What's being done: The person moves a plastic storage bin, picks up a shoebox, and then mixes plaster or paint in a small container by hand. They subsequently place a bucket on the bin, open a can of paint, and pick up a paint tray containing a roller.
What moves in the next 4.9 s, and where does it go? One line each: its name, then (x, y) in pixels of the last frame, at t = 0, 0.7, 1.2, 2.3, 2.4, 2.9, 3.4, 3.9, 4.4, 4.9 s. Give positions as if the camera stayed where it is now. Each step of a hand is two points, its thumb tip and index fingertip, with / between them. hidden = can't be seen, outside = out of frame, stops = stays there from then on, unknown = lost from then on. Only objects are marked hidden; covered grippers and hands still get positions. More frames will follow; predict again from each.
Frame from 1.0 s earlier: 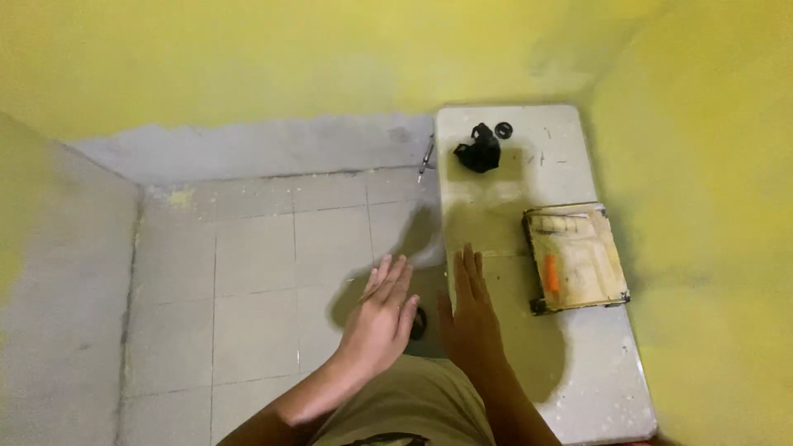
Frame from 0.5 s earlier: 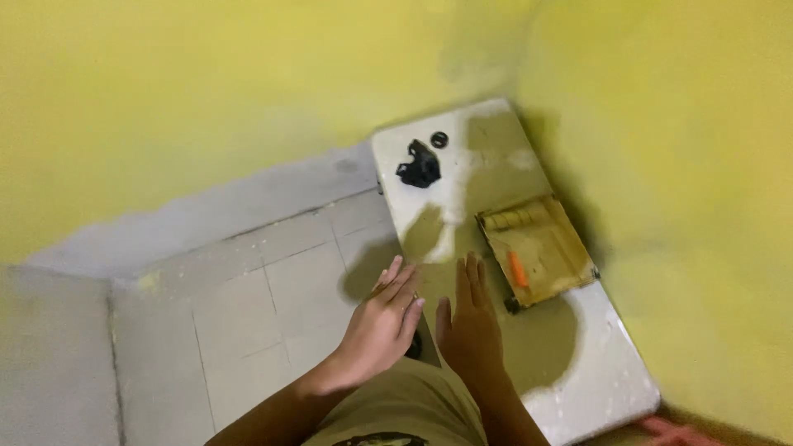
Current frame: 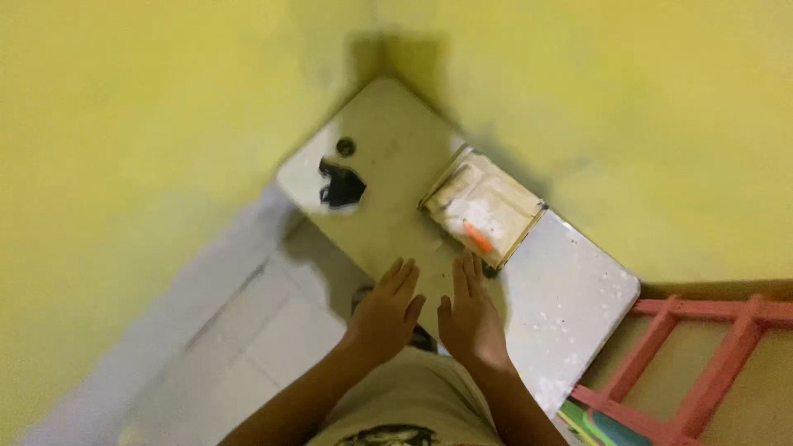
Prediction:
paint tray with orange-handled roller: (482, 209) (482, 209) (482, 209) (461, 245) (461, 243) (454, 244) (445, 246) (456, 240) (481, 264) (518, 334)
left hand: (421, 297)/(413, 266) (401, 257)/(412, 233) (422, 269)/(433, 252) (432, 275)/(433, 281) (433, 274)/(433, 280) (431, 266)/(433, 263) (416, 279)/(420, 279) (416, 274)/(415, 274) (434, 295)/(437, 293) (450, 367)/(456, 362)
right hand: (444, 300)/(461, 260) (411, 287)/(450, 265) (436, 285)/(464, 272) (431, 283)/(435, 285) (431, 280)/(435, 279) (436, 288)/(436, 283) (430, 294)/(427, 290) (437, 283)/(442, 279) (455, 318)/(460, 310) (476, 423)/(494, 411)

